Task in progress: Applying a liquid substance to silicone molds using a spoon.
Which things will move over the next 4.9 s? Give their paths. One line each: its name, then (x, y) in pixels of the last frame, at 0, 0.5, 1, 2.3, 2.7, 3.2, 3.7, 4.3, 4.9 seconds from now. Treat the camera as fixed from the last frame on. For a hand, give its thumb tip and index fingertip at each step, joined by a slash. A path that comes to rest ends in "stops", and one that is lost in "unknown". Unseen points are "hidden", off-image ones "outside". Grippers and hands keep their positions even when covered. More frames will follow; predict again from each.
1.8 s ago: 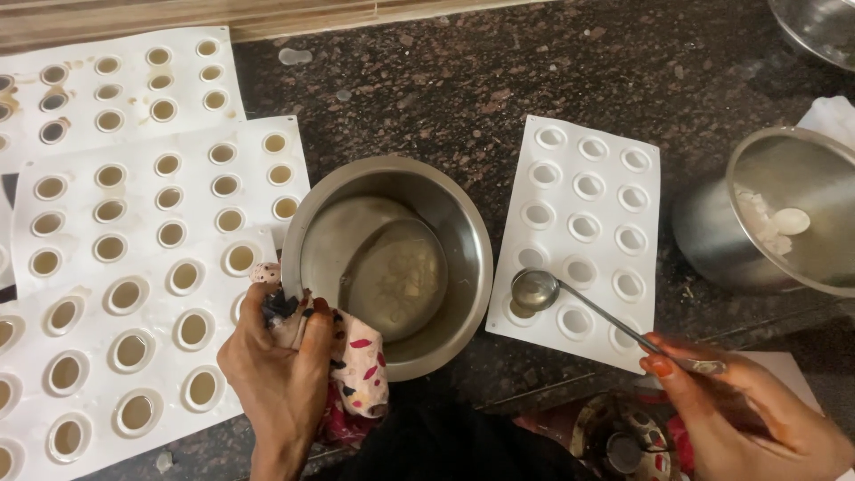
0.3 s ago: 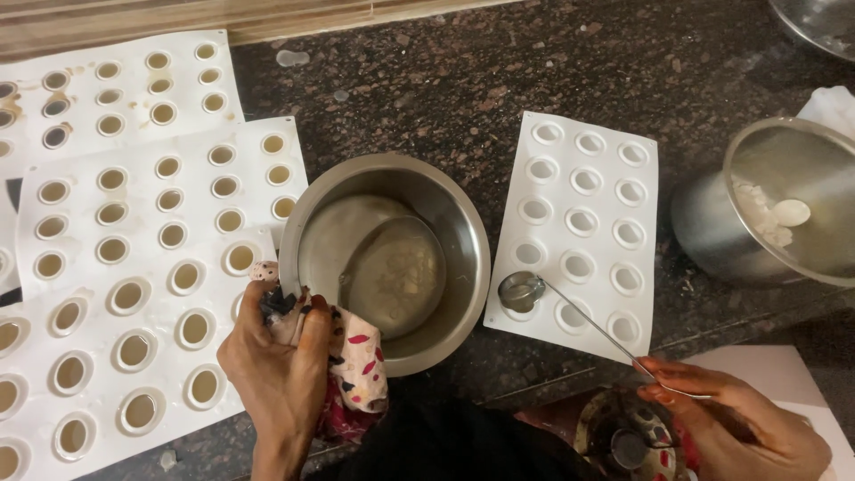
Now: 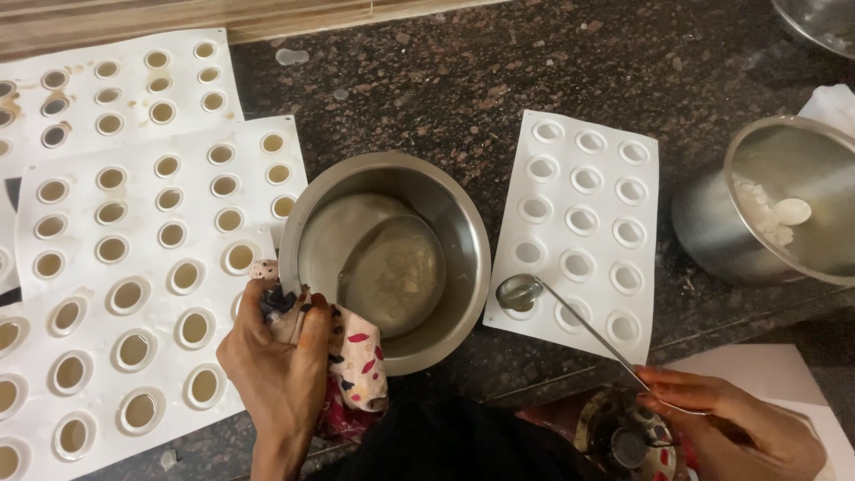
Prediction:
long-handled steel measuring spoon: (589, 329) (606, 291) (481, 268) (584, 255) (698, 289) (675, 304) (655, 314) (609, 313) (580, 336)
wide-rimmed steel pot of clear yellowish liquid: (385, 263) (384, 266) (372, 271) (376, 267) (377, 264) (374, 267) (372, 264) (359, 257) (361, 257)
pink patterned cloth: (350, 357) (349, 361) (340, 363) (346, 359) (349, 355) (348, 359) (344, 358) (331, 353) (328, 353)
left hand: (313, 306)/(282, 278) (313, 310)/(280, 281) (300, 317)/(270, 287) (307, 315)/(277, 286) (309, 315)/(284, 293) (308, 310)/(283, 293) (306, 307)/(282, 294) (293, 301)/(268, 283) (295, 298)/(268, 274)
right hand: (669, 402)/(663, 390) (684, 343)/(681, 340) (535, 290)/(541, 279) (668, 246)/(665, 259) (789, 302)/(788, 305) (755, 316)/(762, 326) (715, 350)/(720, 350) (649, 385)/(664, 366) (583, 418)/(596, 404)

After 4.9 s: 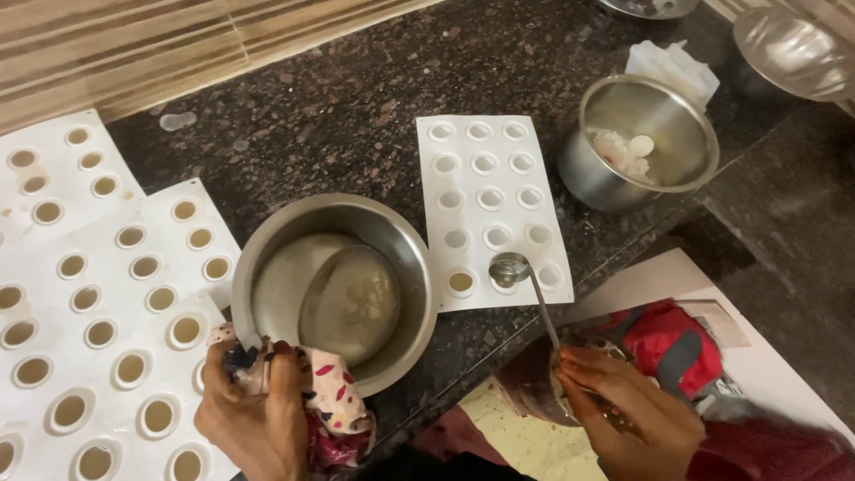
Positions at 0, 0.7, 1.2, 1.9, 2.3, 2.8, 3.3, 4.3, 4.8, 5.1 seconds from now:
long-handled steel measuring spoon: (542, 307) (549, 308) (578, 279) (428, 311) (404, 306) (405, 290) (451, 263) (585, 245) (578, 258) (573, 264)
wide-rimmed steel pot of clear yellowish liquid: (335, 295) (332, 303) (330, 319) (341, 306) (339, 314) (335, 309) (338, 303) (326, 300) stops
pink patterned cloth: (329, 393) (331, 400) (335, 426) (338, 408) (333, 411) (329, 405) stops
left hand: (284, 351)/(249, 337) (282, 362)/(260, 354) (278, 383)/(246, 372) (281, 372)/(240, 358) (281, 377)/(242, 356) (278, 372)/(241, 351) (285, 371)/(255, 357) (277, 365)/(256, 362) stops
right hand: (564, 375)/(571, 359) (570, 380)/(581, 366) (636, 327)/(638, 310) (461, 324)/(459, 311) (440, 324)/(438, 309) (447, 294)/(449, 282) (496, 247)/(499, 245) (634, 234)/(640, 235) (624, 265)/(631, 262) (620, 280)/(622, 273)

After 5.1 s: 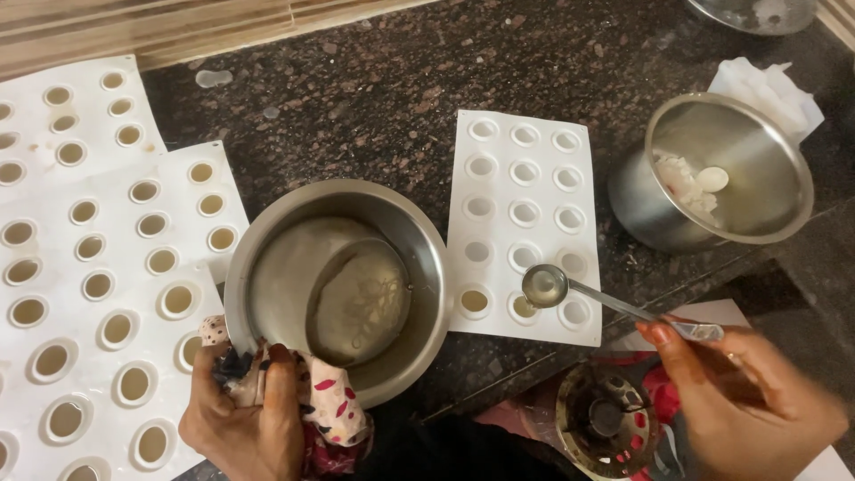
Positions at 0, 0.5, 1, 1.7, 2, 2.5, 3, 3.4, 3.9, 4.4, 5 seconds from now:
long-handled steel measuring spoon: (615, 303) (598, 312) (578, 316) (579, 327) (609, 298) (432, 304) (409, 306) (431, 297) (537, 273) (635, 279) (623, 288)
left hand: (277, 351)/(254, 343) (276, 351)/(251, 342) (278, 351)/(249, 339) (287, 348)/(259, 339) (284, 351)/(257, 326) (284, 364)/(239, 329) (283, 366)/(251, 343) (286, 364)/(256, 349) (291, 363)/(263, 351) (290, 357)/(257, 354) (288, 354)/(257, 353)
right hand: (668, 333)/(672, 326) (638, 360)/(648, 338) (614, 393)/(616, 360) (613, 443)/(603, 410) (676, 373)/(663, 364) (478, 328)/(481, 309) (443, 328)/(450, 311) (474, 297)/(477, 291) (615, 263)/(612, 271) (717, 287)/(720, 294) (684, 301)/(687, 312)

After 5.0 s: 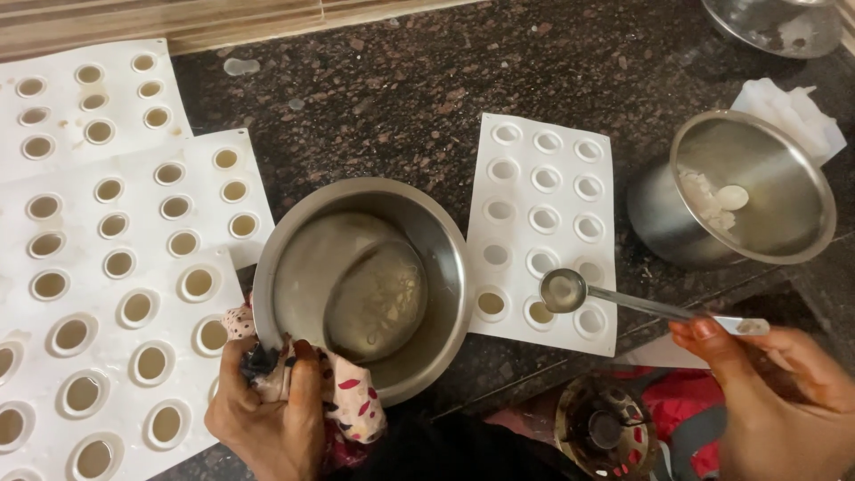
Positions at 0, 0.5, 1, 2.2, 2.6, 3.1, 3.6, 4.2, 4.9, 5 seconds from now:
long-handled steel measuring spoon: (647, 306) (634, 315) (621, 322) (574, 310) (547, 320) (603, 290) (476, 305) (430, 312) (485, 284) (501, 281)
left hand: (304, 349)/(272, 346) (301, 346)/(267, 342) (301, 347)/(267, 344) (303, 347)/(276, 343) (302, 349)/(274, 340) (307, 348)/(279, 334) (306, 359)/(268, 326) (309, 359)/(278, 333) stops
right hand: (709, 324)/(712, 336) (693, 347)/(695, 357) (672, 377)/(675, 358) (632, 359)/(635, 339) (605, 400)/(601, 362) (667, 330)/(671, 333) (534, 322)/(537, 314) (458, 330)/(468, 316) (538, 274)/(538, 276) (563, 269)/(564, 273)

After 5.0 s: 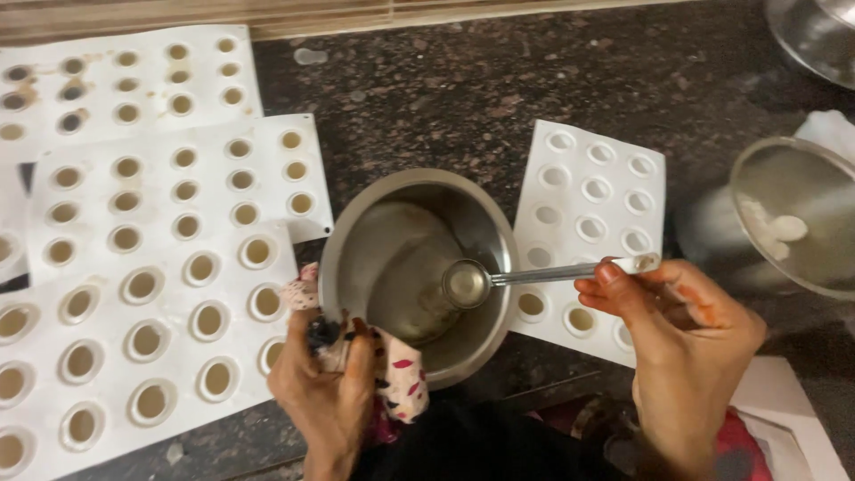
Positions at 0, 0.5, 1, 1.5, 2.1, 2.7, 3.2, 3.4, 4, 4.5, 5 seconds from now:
long-handled steel measuring spoon: (545, 274) (711, 264) (765, 319) (751, 328) (726, 339) (688, 350) (667, 360) (672, 357) (534, 308) (452, 321) (504, 281)
wide-rimmed steel pot of clear yellowish liquid: (418, 278) (402, 280) (397, 280) (397, 278) (398, 276) (398, 278) (407, 276) (413, 277) (426, 281) stops
pink patterned cloth: (395, 373) (384, 381) (380, 380) (378, 377) (380, 374) (379, 377) (388, 375) (393, 374) stops
left hand: (361, 332)/(331, 307) (345, 329)/(322, 320) (340, 328)/(312, 304) (339, 327)/(323, 317) (344, 325)/(321, 310) (343, 327)/(320, 318) (348, 323)/(324, 313) (356, 324)/(332, 311) (361, 327)/(333, 303) (360, 329)/(337, 312) (361, 328)/(337, 311)
right hand: (609, 266)/(609, 270) (822, 272)/(825, 274) outside (825, 344)/(840, 361) (785, 374)/(797, 385) (718, 443)/(730, 401) (676, 480)/(671, 438) (747, 448)/(739, 433) (589, 378)/(587, 367) (482, 345)/(485, 327) (558, 279)/(558, 277)

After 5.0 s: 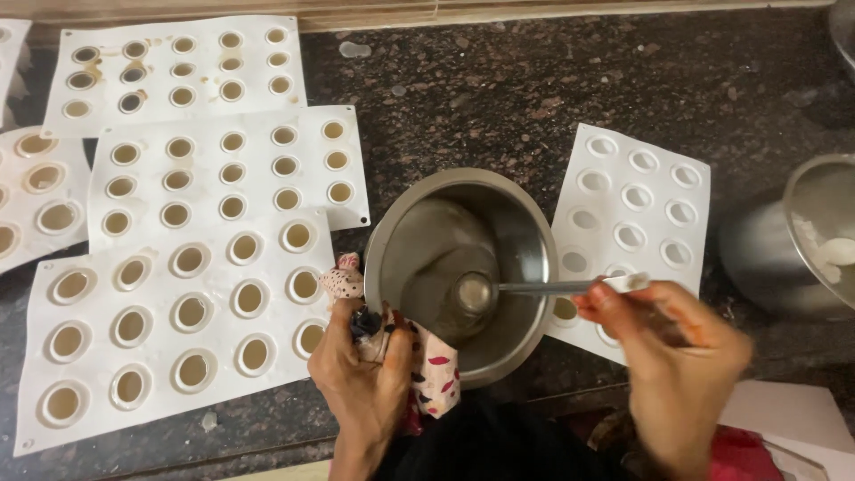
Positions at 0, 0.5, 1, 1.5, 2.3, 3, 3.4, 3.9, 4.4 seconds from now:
long-handled steel measuring spoon: (545, 287) (801, 281) outside (833, 346) (790, 357) (749, 361) (717, 372) (707, 381) (676, 331)
wide-rimmed steel pot of clear yellowish liquid: (461, 277) (446, 275) (447, 272) (444, 271) (445, 270) (447, 271) (448, 273) (452, 274) (464, 279)
right hand: (603, 289)/(603, 287) outside outside outside (851, 403)/outside (762, 436)/(781, 408) (709, 465)/(722, 444) outside/(701, 449) (655, 397)/(657, 373)

